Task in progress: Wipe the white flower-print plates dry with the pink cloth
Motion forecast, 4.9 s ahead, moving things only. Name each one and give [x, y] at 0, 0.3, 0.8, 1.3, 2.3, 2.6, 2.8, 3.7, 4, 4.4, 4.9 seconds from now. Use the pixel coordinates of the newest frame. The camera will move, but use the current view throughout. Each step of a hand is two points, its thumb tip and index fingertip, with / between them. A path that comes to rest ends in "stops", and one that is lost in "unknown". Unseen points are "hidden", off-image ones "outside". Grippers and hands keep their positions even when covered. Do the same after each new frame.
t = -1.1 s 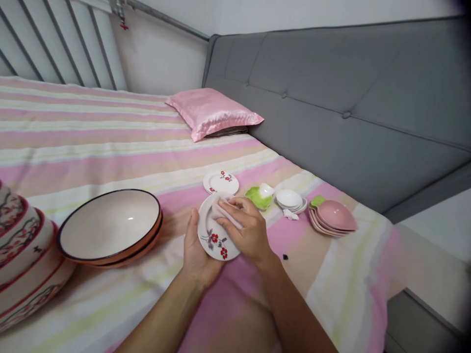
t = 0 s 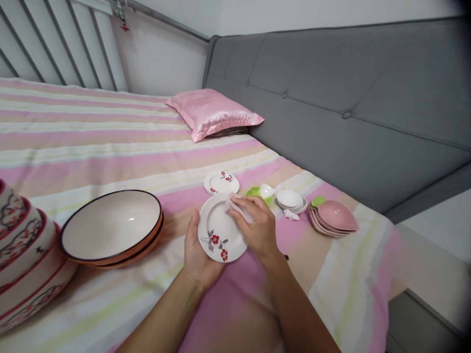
small white plate with red flowers: [223, 227] [226, 232] [217, 224] [218, 225] [228, 235] [228, 236] [226, 231] [210, 222] [215, 223] [226, 230] [219, 223]
pale pink cloth: [240, 210] [227, 219] [234, 238] [245, 209] [220, 236] [235, 209] [245, 206] [226, 240] [215, 239] [232, 221] [242, 221]
left hand: [201, 210]/[223, 203] [208, 212]/[227, 209] [192, 208]/[221, 201] [192, 208]/[217, 199] [209, 211]/[230, 221] [213, 212]/[232, 211] [208, 211]/[228, 205] [186, 207]/[212, 200] [189, 210]/[214, 207] [207, 214]/[228, 209] [201, 211]/[214, 201]
right hand: [234, 209]/[231, 199] [220, 222]/[216, 208] [225, 251]/[218, 241] [237, 210]/[236, 199] [214, 246]/[204, 236] [230, 214]/[224, 202] [237, 208]/[236, 196] [214, 254]/[210, 241] [205, 248]/[204, 235] [219, 222]/[221, 213] [233, 219]/[233, 214]

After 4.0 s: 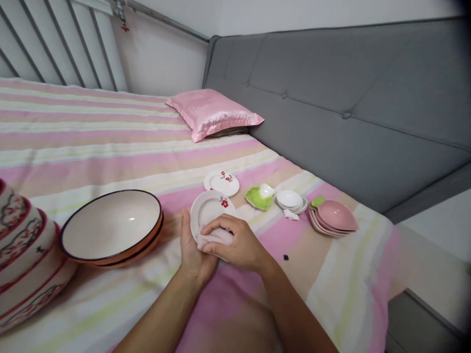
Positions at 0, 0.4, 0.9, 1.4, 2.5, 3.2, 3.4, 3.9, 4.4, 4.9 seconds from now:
small white plate with red flowers: [214, 223] [226, 230] [219, 223] [222, 225] outside outside [240, 318] [244, 302] [242, 312] [246, 311]
pale pink cloth: [214, 238] [231, 221] [242, 221] [260, 247] outside outside [322, 347] [269, 323] [263, 296] [254, 324]
left hand: [188, 210]/[214, 207] [207, 214]/[227, 209] [201, 211]/[213, 200] [205, 212]/[218, 203] outside/[226, 345] outside/[238, 319] [215, 301]/[237, 268] [220, 273]/[248, 269] [221, 266]/[252, 269] [224, 269]/[254, 276]
right hand: [205, 248]/[203, 234] [218, 222]/[220, 213] [233, 219]/[232, 214] [246, 229]/[241, 224] outside/[319, 344] outside outside/[294, 336] [243, 333]/[234, 317] [254, 289]/[250, 274] [235, 323]/[225, 311]

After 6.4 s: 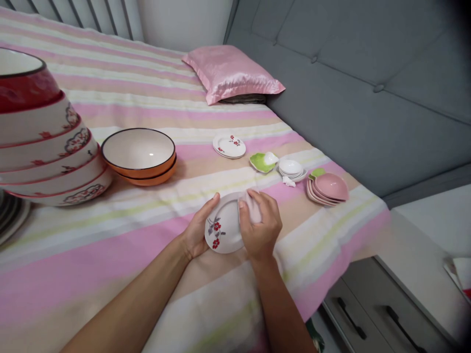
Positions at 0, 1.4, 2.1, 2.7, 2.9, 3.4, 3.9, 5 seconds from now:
small white plate with red flowers: [228, 223] [215, 203] [209, 199] [224, 213] [221, 210] [214, 202] [212, 201] [232, 225]
pale pink cloth: [252, 208] [249, 207] [239, 226] [250, 206] [249, 206] [241, 220] [223, 231] [249, 218]
left hand: [222, 197]/[239, 200] [193, 185]/[213, 178] [185, 182]/[208, 175] [213, 195]/[228, 190] [208, 193]/[224, 186] [195, 186]/[214, 179] [187, 183]/[216, 180] [231, 213]/[245, 205]
right hand: [248, 202]/[250, 191] [244, 202]/[247, 194] [229, 223]/[230, 220] [245, 205]/[241, 198] [247, 206]/[241, 198] [240, 221]/[229, 215] [218, 234]/[208, 229] [252, 199]/[252, 194]

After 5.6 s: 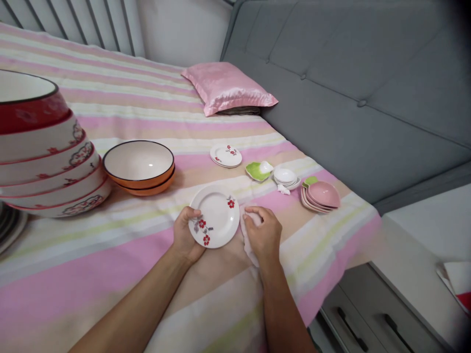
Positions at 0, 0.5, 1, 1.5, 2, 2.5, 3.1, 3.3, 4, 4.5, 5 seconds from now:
small white plate with red flowers: [214, 218] [212, 206] [228, 199] [210, 204] [225, 219] [226, 230] stops
pale pink cloth: [249, 233] [241, 246] [243, 243] [234, 244] [249, 244] [244, 224] [234, 226] [231, 230] [243, 227] [251, 233] [245, 216]
left hand: [200, 211]/[213, 193] [189, 192]/[213, 186] [221, 205]/[214, 188] [213, 202]/[203, 191] [226, 216]/[224, 203] [223, 217]/[215, 200] [217, 251]/[217, 209] stops
right hand: [250, 215]/[247, 209] [236, 223]/[223, 209] [242, 214]/[235, 214] [227, 238]/[234, 216] [250, 247]/[240, 230] [237, 227]/[239, 217] [228, 222]/[222, 212] [221, 227]/[214, 217] [243, 227]/[235, 222] [225, 223]/[215, 217] [245, 213]/[238, 206]

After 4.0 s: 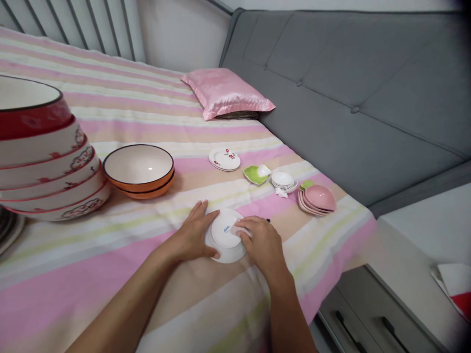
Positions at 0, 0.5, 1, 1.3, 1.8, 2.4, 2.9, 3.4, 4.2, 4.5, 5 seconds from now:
small white plate with red flowers: [227, 234] [226, 236] [226, 234] [227, 234] [227, 234] [225, 235] [222, 232] [226, 235] [240, 221] [246, 223] [239, 221]
pale pink cloth: [242, 230] [250, 236] [244, 219] [246, 226] [245, 245] [237, 222] [239, 225] [246, 224] [259, 218] [262, 216] [267, 210]
left hand: [215, 255]/[216, 213] [216, 254]/[217, 212] [216, 254]/[215, 211] [215, 254]/[216, 212] [216, 254]/[215, 211] [216, 252]/[215, 210] [216, 239]/[209, 208] [231, 225]/[215, 229] [252, 233]/[237, 224] [254, 233]/[242, 225] [245, 233]/[239, 226]
right hand: [242, 230]/[234, 225] [224, 226]/[214, 220] [243, 217]/[237, 209] [250, 225]/[243, 221] [251, 244]/[248, 248] [234, 226]/[233, 213] [232, 223]/[236, 209] [238, 220]/[242, 208] [259, 219]/[261, 205] [260, 218]/[265, 205] [265, 207]/[267, 194]

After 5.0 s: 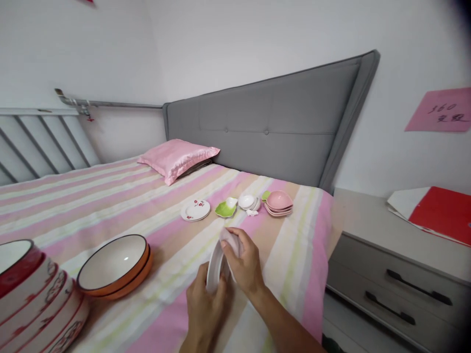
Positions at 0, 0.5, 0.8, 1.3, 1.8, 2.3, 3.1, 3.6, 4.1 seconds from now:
small white plate with red flowers: [217, 265] [213, 267] [221, 267] [223, 266] [225, 265] [226, 262] [222, 267] [227, 268] hidden
pale pink cloth: [231, 243] [211, 264] [233, 246] [214, 264] [237, 247] [241, 260] [232, 249] [240, 260] [242, 261]
left hand: [224, 273]/[220, 269] [222, 281]/[219, 285] [228, 277]/[229, 263] [220, 281]/[217, 283] [226, 280]/[226, 289] [225, 275]/[228, 278] [225, 273]/[228, 282] [234, 296]/[231, 285] unknown
right hand: [228, 243]/[226, 232] [208, 269]/[203, 249] [229, 243]/[223, 232] [210, 272]/[205, 248] [234, 242]/[231, 227] [240, 237]/[236, 227] [232, 248]/[225, 233] [240, 239]/[233, 230] [243, 238]/[237, 229]

